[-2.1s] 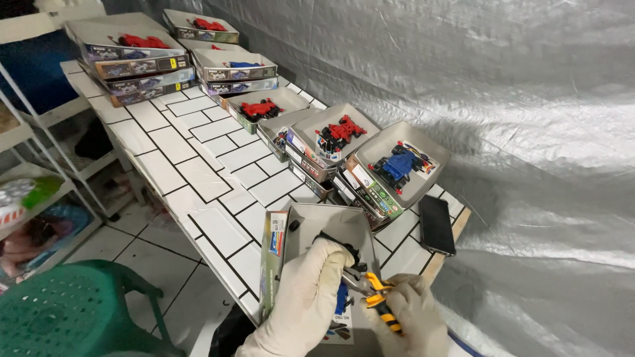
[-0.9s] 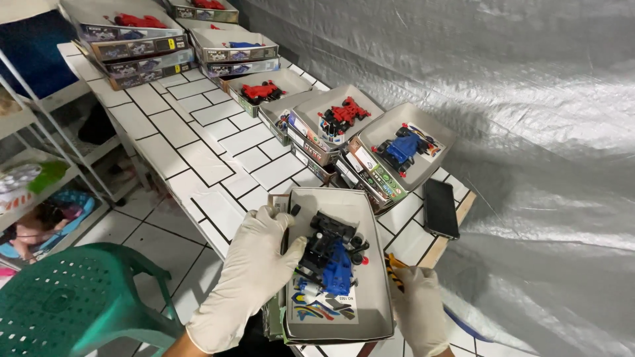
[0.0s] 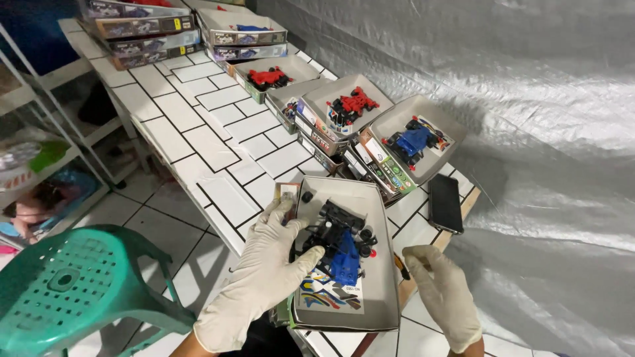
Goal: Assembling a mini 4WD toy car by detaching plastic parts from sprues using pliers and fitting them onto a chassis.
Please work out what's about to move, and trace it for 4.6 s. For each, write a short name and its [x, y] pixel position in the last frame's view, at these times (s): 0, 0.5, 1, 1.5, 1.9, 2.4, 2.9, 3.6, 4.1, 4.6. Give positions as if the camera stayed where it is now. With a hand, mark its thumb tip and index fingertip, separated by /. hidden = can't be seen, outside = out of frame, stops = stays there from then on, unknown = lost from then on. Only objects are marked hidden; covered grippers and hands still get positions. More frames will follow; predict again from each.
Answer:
yellow and black pliers: [400, 265] [405, 263] [376, 246] [235, 170] [239, 179] [252, 181] [251, 199] stops
black toy car chassis: [330, 233] [330, 233] [330, 233] [330, 233] [330, 233] [329, 236] [354, 229] [364, 224] [364, 220] [353, 215]
black wheel with metal axle: hidden hidden hidden hidden hidden hidden [349, 196] [363, 207] [357, 200] [347, 200]
left hand: [320, 251]/[309, 223] [307, 244]/[301, 215] [338, 243]/[351, 220] [222, 175]/[223, 167] [236, 189]/[229, 181] [271, 217]/[268, 198] [338, 239]/[338, 214] [363, 243]/[361, 195] [365, 237]/[367, 205] [356, 242]/[362, 222]
right hand: [407, 261]/[403, 256] [407, 279]/[402, 268] [402, 287]/[390, 275] [416, 266]/[405, 249] [395, 266]/[394, 250] [346, 225]/[342, 207] [365, 215]/[371, 195] [362, 218]/[368, 202] [365, 222]/[360, 199] [354, 219]/[348, 203]

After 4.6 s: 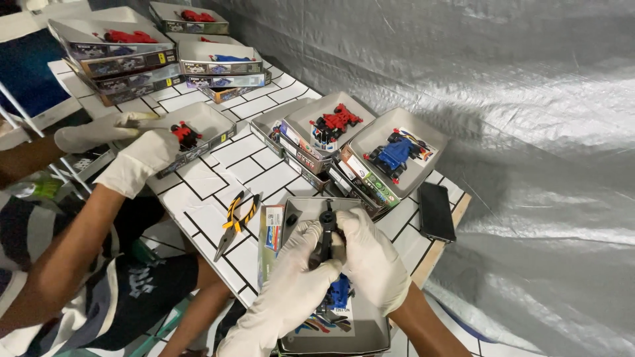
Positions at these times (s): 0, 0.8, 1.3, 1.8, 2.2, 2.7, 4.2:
black toy car chassis: [325, 238] [326, 229] [325, 228] [318, 227] [317, 232] [322, 234] [348, 270]
black wheel with metal axle: [327, 219] [323, 213] [323, 214] [318, 213] [320, 216] [319, 220] [266, 231]
left hand: [338, 262]/[344, 241] [331, 255]/[339, 232] [330, 255]/[341, 231] [328, 256]/[336, 229] [329, 258]/[331, 218] [328, 263]/[323, 219] [275, 229]/[289, 223]
right hand: [337, 238]/[331, 222] [340, 231]/[331, 216] [336, 229]/[326, 212] [331, 226]/[329, 208] [343, 248]/[343, 229] [340, 237]/[340, 236] [353, 242]/[354, 242]

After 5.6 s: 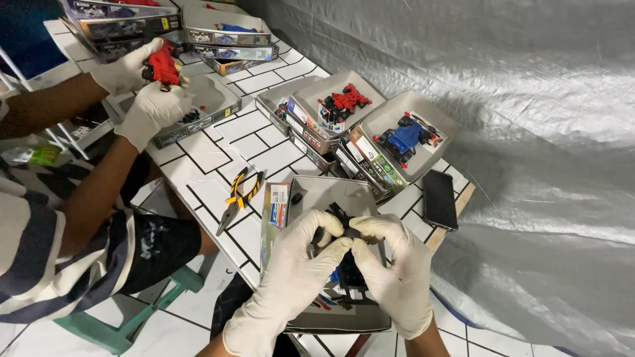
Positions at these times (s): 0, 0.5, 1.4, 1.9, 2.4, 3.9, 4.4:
black toy car chassis: [349, 258] [342, 259] [334, 238] stops
blue car body shell: [347, 249] [347, 249] [347, 249] [318, 245] [326, 253] stops
left hand: [345, 241]/[340, 238] [346, 243]/[340, 241] [305, 223]/[315, 232] [305, 247]/[321, 209] [325, 249]/[321, 244] [295, 251]/[283, 237] [300, 251]/[281, 245]
right hand: [354, 241]/[356, 226] [355, 238]/[355, 228] [333, 264]/[339, 276] [331, 266]/[332, 242] [335, 249]/[337, 236] [366, 241]/[355, 230] [377, 243]/[376, 224]

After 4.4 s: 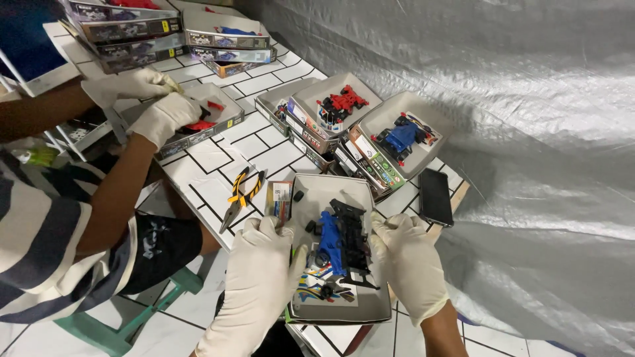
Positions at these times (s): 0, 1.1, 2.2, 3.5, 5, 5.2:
black toy car chassis: [352, 243] [354, 233] [280, 256] [315, 295] hidden hidden
cardboard kit tray with loose car parts: [336, 248] [337, 237] [250, 256] [285, 288] [306, 329] hidden
box lid with blue race car artwork: hidden hidden [347, 247] [326, 225] [319, 246] [325, 245]
blue car body shell: [330, 242] [332, 233] [249, 248] [278, 281] hidden hidden
left hand: [303, 245]/[284, 240] [282, 229]/[285, 231] [188, 248]/[193, 217] [247, 263]/[251, 241] [280, 326]/[284, 265] [288, 319]/[287, 279]
right hand: [376, 237]/[374, 219] [392, 227]/[374, 216] [377, 272]/[384, 235] [364, 309]/[376, 236] [342, 347]/[367, 277] [350, 326]/[370, 291]

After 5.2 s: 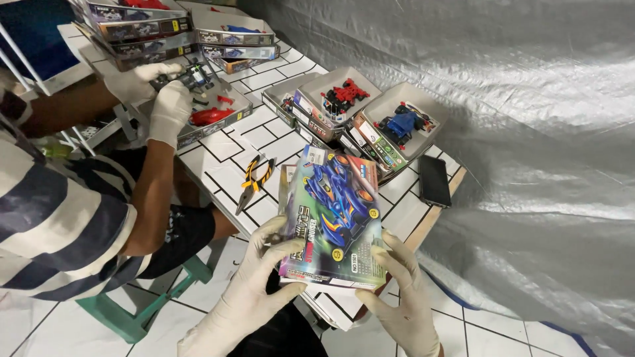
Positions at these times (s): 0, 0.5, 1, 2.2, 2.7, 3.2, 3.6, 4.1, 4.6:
box lid with blue race car artwork: [334, 218] [334, 225] [335, 230] [323, 219] [299, 192] [315, 209] stops
cardboard kit box with green and brown sides: [403, 126] [403, 126] [403, 126] [403, 126] [403, 126] [402, 126] [381, 136] [316, 195] [324, 190]
assembled blue toy car with red rollers: [402, 124] [402, 124] [402, 124] [402, 124] [402, 124] [402, 124] [385, 129] [313, 178] [318, 180]
left hand: [304, 284]/[302, 246] [307, 284]/[296, 252] [305, 295]/[296, 259] [307, 284]/[272, 234] [249, 217]/[248, 190] [261, 254]/[265, 223] [248, 236]/[251, 209] [257, 243]/[262, 197] [274, 243]/[270, 203]
right hand: [358, 289]/[376, 255] [358, 291]/[378, 257] [352, 309]/[371, 262] [343, 289]/[360, 250] [322, 279]/[325, 239] [396, 168]/[400, 166] [392, 198]/[399, 188] [363, 270]/[364, 253] [331, 210]/[326, 181]

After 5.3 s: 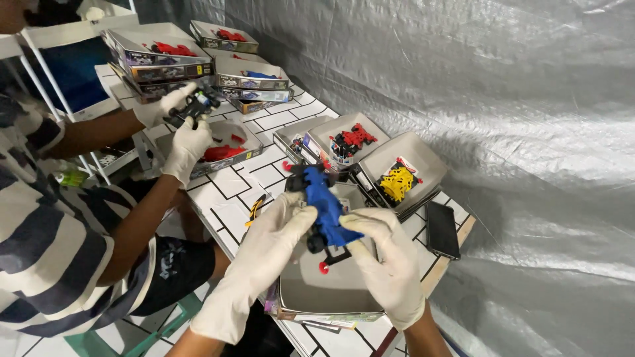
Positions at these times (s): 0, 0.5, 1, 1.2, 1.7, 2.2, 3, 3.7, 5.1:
assembled blue toy car with red rollers: [321, 210] [318, 210] [317, 212] [315, 210] [314, 207] [308, 205] [330, 241] [336, 238] [306, 201]
left hand: [312, 211]/[313, 210] [319, 217]/[318, 202] [317, 222]/[316, 203] [318, 221]/[315, 198] [328, 219]/[308, 202] [321, 216]/[299, 198] [334, 257]/[324, 234] [339, 254]/[323, 241] [315, 211]/[294, 191]
right hand: [348, 237]/[347, 222] [351, 244]/[356, 250] [343, 253]/[347, 244] [352, 250]/[353, 236] [336, 261]/[340, 266] [346, 267]/[352, 254] [351, 225]/[352, 222] [358, 215]/[358, 215] [364, 247]/[362, 252]

